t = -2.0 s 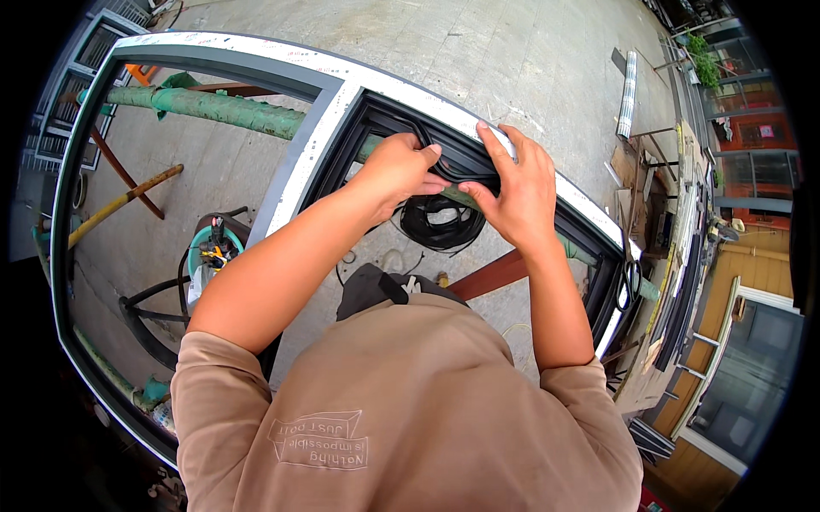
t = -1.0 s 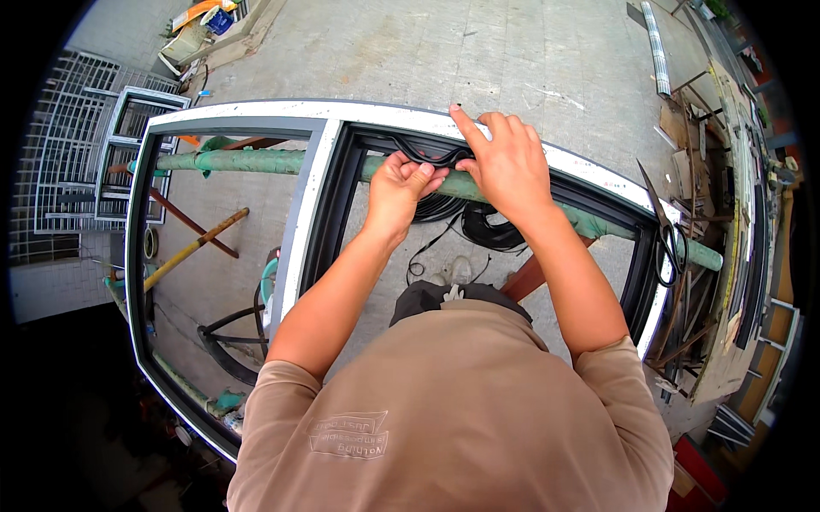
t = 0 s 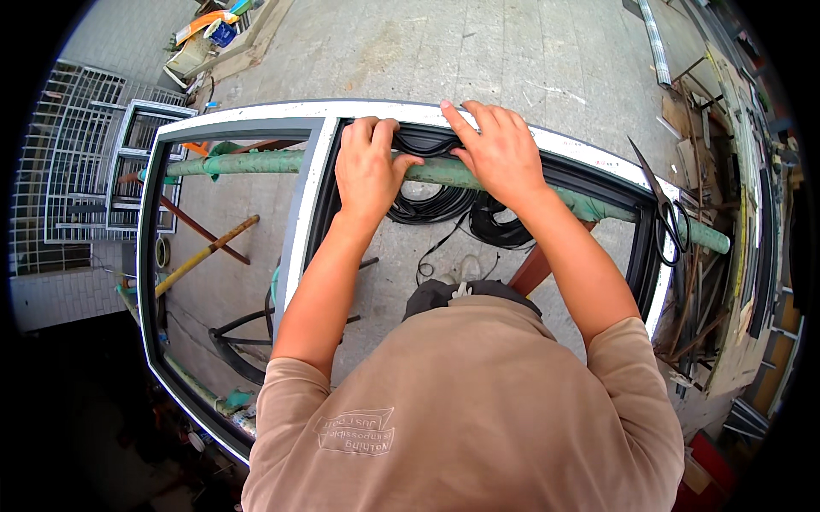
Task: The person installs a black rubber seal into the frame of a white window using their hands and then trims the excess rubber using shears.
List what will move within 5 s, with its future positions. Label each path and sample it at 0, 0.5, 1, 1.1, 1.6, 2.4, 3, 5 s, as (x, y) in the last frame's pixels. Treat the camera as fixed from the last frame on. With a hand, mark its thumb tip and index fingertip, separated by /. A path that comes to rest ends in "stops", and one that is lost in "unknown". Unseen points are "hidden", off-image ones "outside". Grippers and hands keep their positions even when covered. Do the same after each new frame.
black rubber seal strip: (429, 151) (434, 148) (435, 145) (436, 143) (434, 149) (434, 143) (439, 140) (416, 139)
left hand: (414, 162)/(393, 132) (421, 152)/(414, 98) (416, 142)/(413, 98) (416, 142)/(414, 98) (415, 143)/(415, 98) (427, 146)/(414, 98) (429, 137)/(414, 98) (386, 140)/(394, 92)
right hand: (462, 151)/(446, 105) (464, 149)/(447, 104) (440, 158)/(445, 102) (432, 159)/(446, 101) (447, 170)/(449, 107) (454, 145)/(442, 109) stops

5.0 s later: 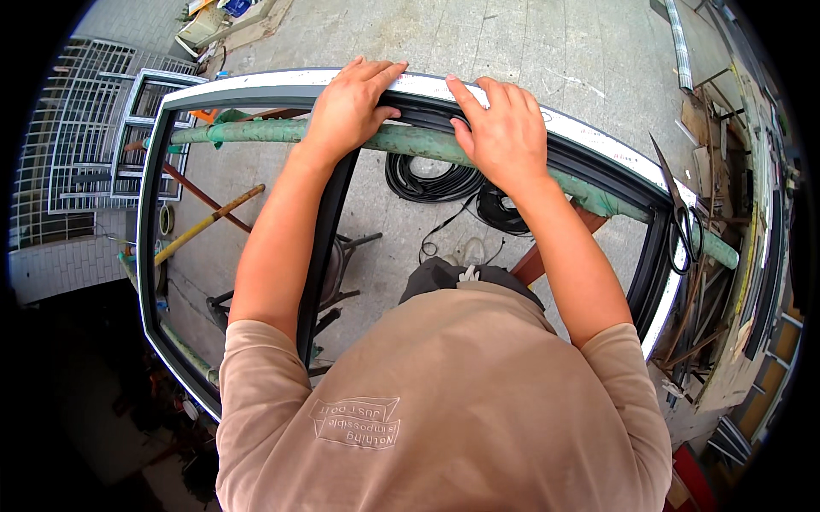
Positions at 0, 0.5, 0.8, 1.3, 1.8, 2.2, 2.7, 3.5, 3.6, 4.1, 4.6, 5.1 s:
black rubber seal strip: (428, 113) (479, 138) (479, 138) (481, 130) (481, 133) (482, 129) (483, 125) (484, 127) (484, 126) (494, 128) (507, 131) (502, 127)
left hand: (396, 112)/(408, 64) (443, 117)/(452, 71) (467, 144)/(463, 74) (473, 136)/(460, 77) (474, 133)/(460, 78) (473, 129)/(459, 77) (475, 128)/(458, 78) (473, 128)/(460, 77) (472, 127)/(459, 77) (473, 127)/(463, 77) (468, 120)/(456, 73) (464, 121)/(455, 72)
right hand: (460, 122)/(451, 80) (502, 155)/(511, 127) (496, 148)/(514, 136) (494, 139)/(516, 141) (492, 144)/(515, 141) (492, 139)/(513, 140) (494, 132)/(514, 135) (501, 136)/(514, 96) (499, 135)/(513, 96) (519, 140)/(517, 102) (545, 150)/(553, 107) (546, 147)/(553, 106)

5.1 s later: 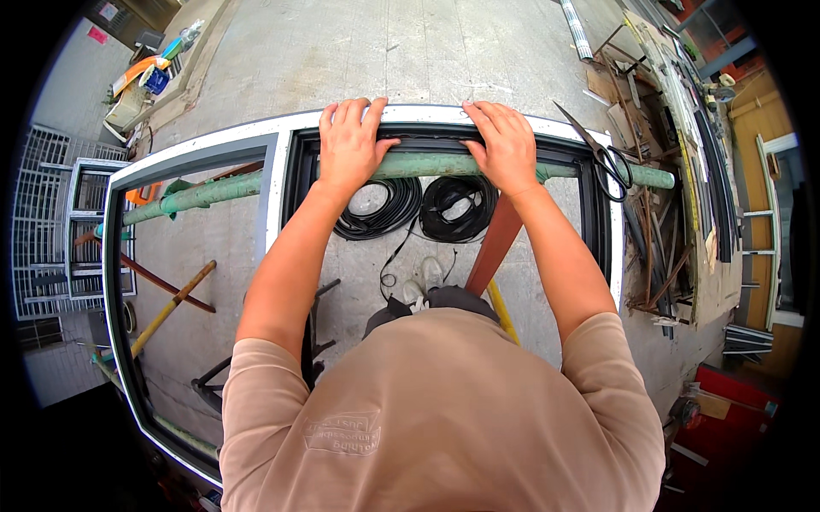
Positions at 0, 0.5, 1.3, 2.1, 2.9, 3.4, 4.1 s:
black rubber seal strip: (429, 137) (422, 135) (403, 133) (404, 138) (396, 136) (391, 135) (377, 138)
left hand: (395, 142)/(379, 101) (384, 136)/(381, 98) (354, 133)/(370, 96) (356, 127)/(369, 93) (240, 149)/(228, 126) (248, 139)/(243, 124) (257, 138)/(254, 124)

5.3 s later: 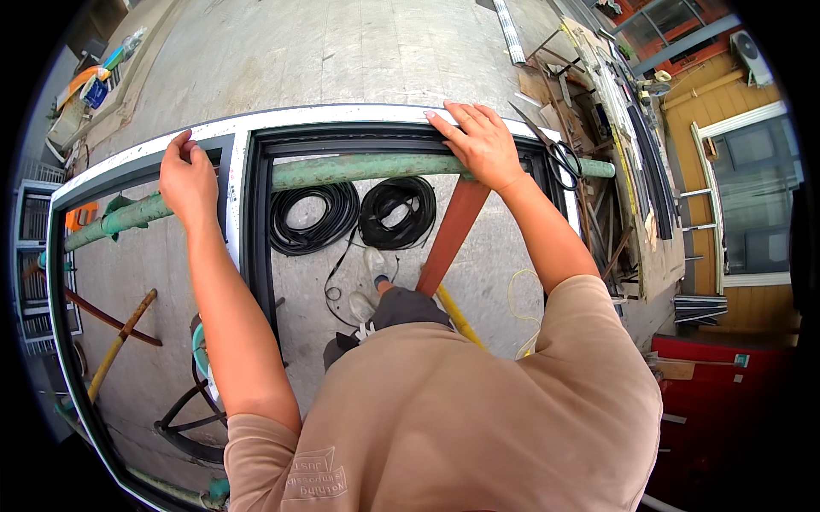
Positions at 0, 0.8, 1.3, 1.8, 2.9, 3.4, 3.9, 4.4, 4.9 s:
black-handled shears: (551, 146) (551, 146) (551, 146) (551, 146) (551, 146) (551, 146) (549, 142) (562, 95) (558, 103)
left hand: (192, 147)/(187, 135) (200, 141)/(195, 129) (196, 144)/(190, 133) (191, 151)/(187, 138) (188, 146)/(184, 136) (190, 142)/(186, 131) (194, 148)/(189, 137) (189, 159)/(184, 147) (184, 166)/(178, 155)
right hand: (449, 140)/(430, 116) (459, 146)/(474, 108) (429, 131)/(418, 145) (426, 136)/(418, 145) (544, 194)/(571, 197) (566, 179)/(594, 178) (549, 182)/(571, 150) (550, 112)/(577, 101) (549, 114)/(570, 108)

